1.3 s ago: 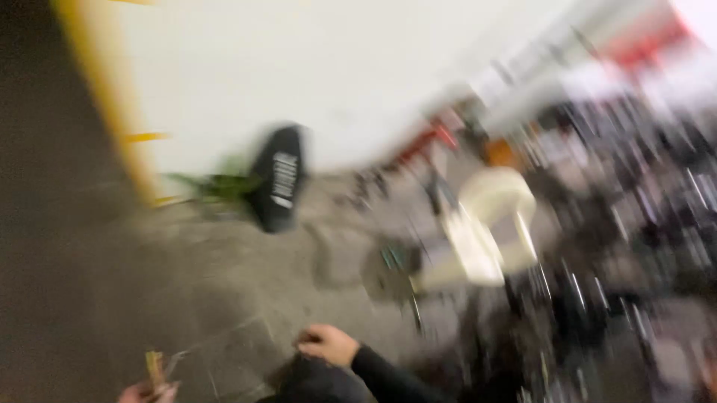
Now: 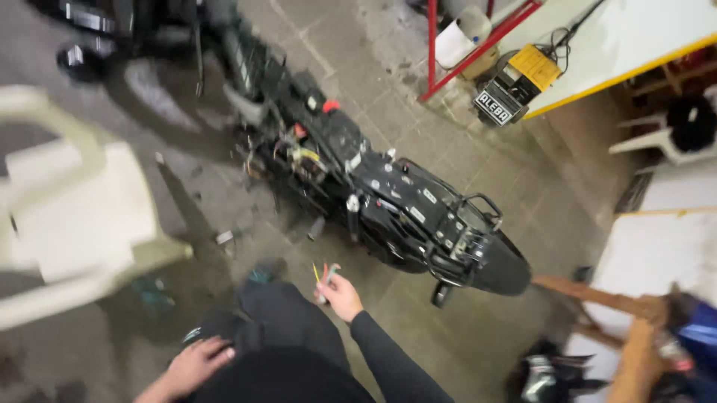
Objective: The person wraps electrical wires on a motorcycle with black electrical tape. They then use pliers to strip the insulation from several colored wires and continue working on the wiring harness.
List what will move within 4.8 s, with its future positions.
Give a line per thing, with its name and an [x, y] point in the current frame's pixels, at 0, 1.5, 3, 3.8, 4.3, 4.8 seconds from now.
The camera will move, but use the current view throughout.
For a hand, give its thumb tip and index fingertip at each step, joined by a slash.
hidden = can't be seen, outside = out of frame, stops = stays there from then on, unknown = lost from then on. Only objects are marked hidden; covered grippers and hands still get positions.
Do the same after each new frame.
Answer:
white connector with short colored wires: [324, 282] [320, 237] hidden [200, 125] [194, 119] [207, 126]
blue-handled cutting pliers: hidden hidden [208, 337] [199, 146] [187, 137] [194, 140]
left hand: [233, 355]/[230, 341] [238, 205]/[245, 204] unknown
right hand: [322, 284]/[321, 285] [313, 235]/[316, 236] [202, 328]/[201, 338] [178, 159]/[199, 152] [172, 145]/[183, 143] [183, 149]/[188, 149]

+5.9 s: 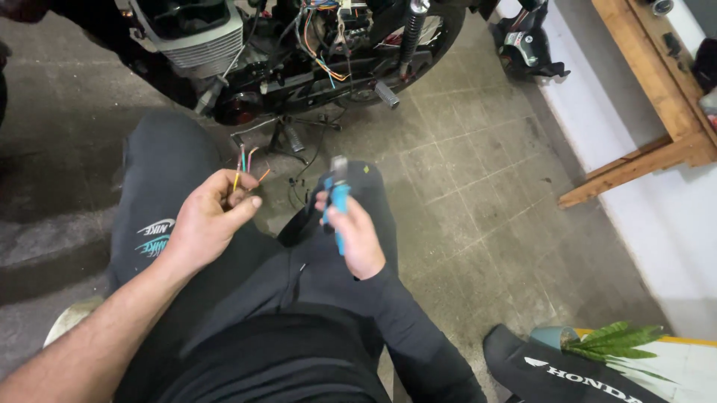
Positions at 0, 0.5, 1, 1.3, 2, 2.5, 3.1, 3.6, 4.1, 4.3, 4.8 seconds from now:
white connector with short colored wires: [243, 177] [252, 183] [268, 185] [264, 181] [274, 192] [267, 219] [272, 191] [266, 185] [267, 191] [270, 193] [274, 189]
blue-handled cutting pliers: [337, 199] [296, 212] [300, 211] [297, 214] [296, 218] [294, 218] [292, 225] [309, 216] [303, 216] [303, 215] [308, 213]
left hand: [260, 201]/[249, 195] [262, 205]/[260, 199] [259, 199]/[243, 175] [273, 216]/[264, 194] [266, 210]/[264, 201] [265, 212]/[270, 219] [279, 216]/[257, 216] [275, 206]/[246, 210] [263, 203]/[262, 203] [266, 205]/[264, 204] [259, 198]/[249, 181]
right hand: [339, 208]/[330, 194] [293, 231]/[304, 221] [296, 230]/[304, 226] [293, 232]/[299, 228] [293, 235]/[311, 224] [296, 234]/[310, 226] [286, 243]/[299, 240] [296, 238]/[300, 232] [297, 234]/[307, 229] [298, 230]/[309, 225] [301, 228]/[310, 227]

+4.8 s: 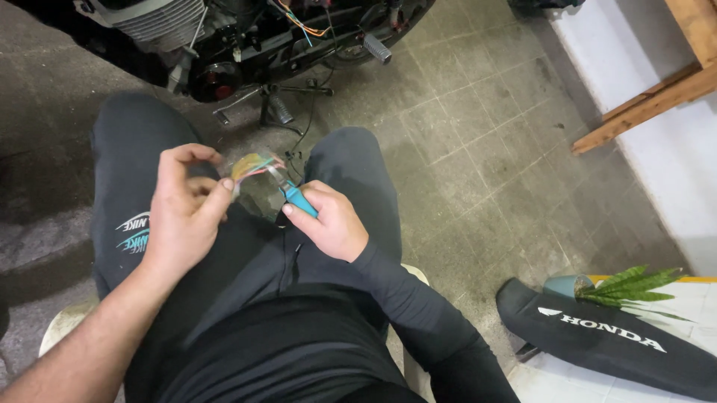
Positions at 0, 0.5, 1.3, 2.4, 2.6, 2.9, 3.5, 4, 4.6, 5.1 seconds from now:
white connector with short colored wires: [250, 172] [250, 171] [252, 192] [262, 193] [263, 193] [264, 191] [234, 158] [271, 196] [287, 215] [262, 212]
blue-handled cutting pliers: [292, 194] [286, 200] [284, 200] [282, 211] [282, 213] [282, 212] [351, 160] [307, 176] [301, 178] [351, 153]
left hand: [233, 184]/[220, 166] [251, 194]/[244, 175] [249, 194]/[245, 188] [265, 204]/[242, 206] [266, 205]/[241, 205] [268, 204]/[239, 203] [233, 177]/[231, 177] [258, 199]/[269, 196] [270, 215]/[274, 213] [253, 199]/[268, 204]
right hand: [286, 211]/[297, 208] [283, 218]/[295, 215] [281, 219]/[296, 206] [277, 231]/[286, 226] [276, 231]/[282, 224] [273, 228]/[282, 222] [356, 166]/[341, 160] [292, 197]/[287, 188] [301, 195]/[308, 180] [334, 175]/[339, 165]

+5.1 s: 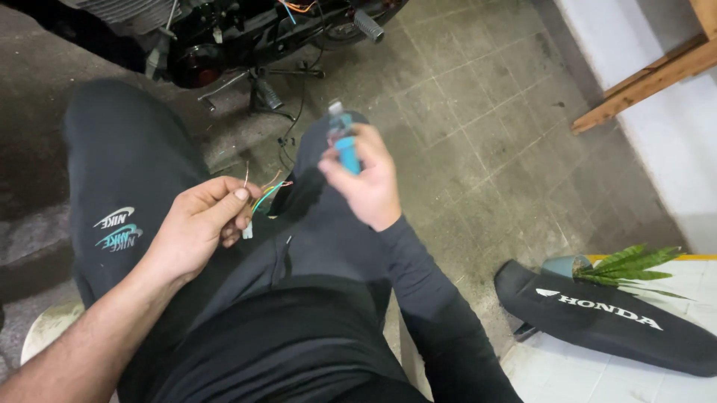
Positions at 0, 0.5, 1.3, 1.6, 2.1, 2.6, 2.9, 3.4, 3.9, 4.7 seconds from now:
white connector with short colored wires: [253, 205] [251, 202] [259, 202] [243, 191] [243, 180] [246, 181] [249, 181] [236, 177] [226, 184] [253, 219]
blue-handled cutting pliers: [344, 143] [287, 182] [288, 174] [303, 169] [276, 197] [275, 198] [275, 200] [274, 205] [272, 200] [281, 186]
left hand: [243, 192]/[258, 197] [243, 190]/[250, 183] [249, 205]/[243, 206] [236, 191]/[235, 193] [238, 192]/[232, 194] [240, 194]/[234, 195] [243, 196]/[238, 191] [260, 205]/[230, 205] [258, 200]/[215, 214] [253, 230]/[237, 223]
right hand: [327, 166]/[332, 156] [285, 202]/[286, 179] [284, 200]/[289, 181] [295, 195]/[293, 181] [273, 221]/[285, 202] [269, 223]/[279, 201] [270, 222]/[291, 204] [268, 226]/[280, 213] [265, 226]/[276, 217] [270, 213]/[266, 207]

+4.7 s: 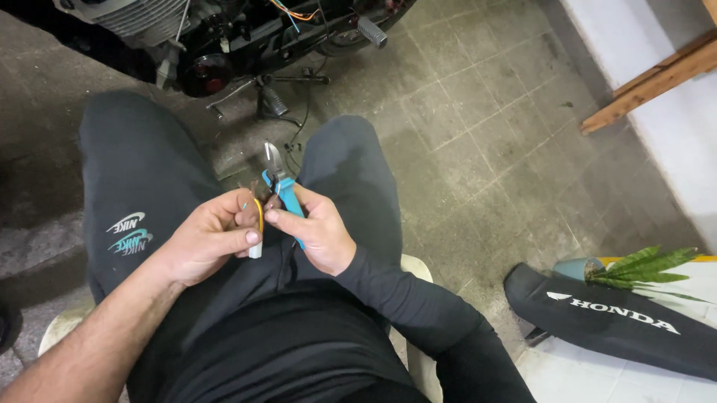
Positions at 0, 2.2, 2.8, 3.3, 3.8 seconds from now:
blue-handled cutting pliers: [285, 190] [405, 251] hidden hidden [397, 240]
cream plastic chair: [65, 329] [296, 300] [325, 274] [260, 278] [260, 278]
right hand: [273, 216]/[270, 210] [357, 256]/[352, 270] [348, 243]/[348, 245] [389, 234]/[387, 238] [381, 236]/[391, 247]

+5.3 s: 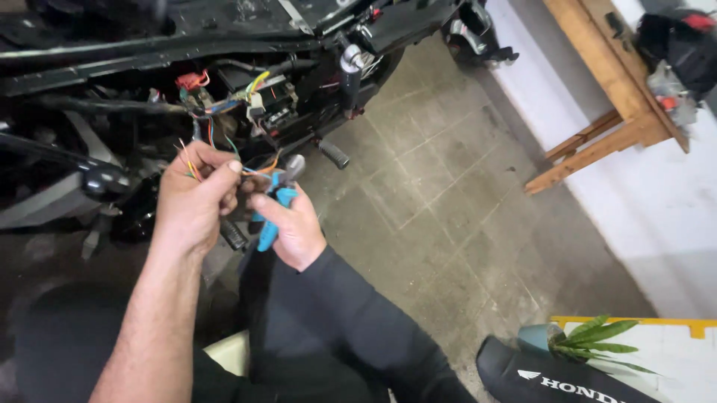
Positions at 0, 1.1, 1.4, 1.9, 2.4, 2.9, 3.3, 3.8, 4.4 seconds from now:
blue-handled cutting pliers: [278, 198] [283, 159] [284, 160] [285, 161] [286, 158] [297, 205] [297, 193] [287, 169] [288, 172]
motorcycle harness branch with orange and blue wires: [253, 171] [253, 147] [255, 149] [246, 146] [248, 146] [241, 139] [249, 141] [242, 130] [232, 123]
left hand: [235, 161]/[226, 165] [228, 153]/[232, 152] [235, 152]/[231, 141] [230, 150]/[227, 145] [236, 155]/[230, 153] [224, 143]/[221, 141] [234, 146]/[231, 133] [227, 140]/[227, 126] [220, 136]/[226, 136]
right hand: [258, 197]/[261, 178] [252, 153]/[256, 140] [254, 155]/[259, 141] [251, 154]/[255, 147] [259, 151]/[259, 139] [283, 226]/[282, 184] [298, 207]/[288, 202] [283, 193]/[295, 197] [288, 197]/[296, 188]

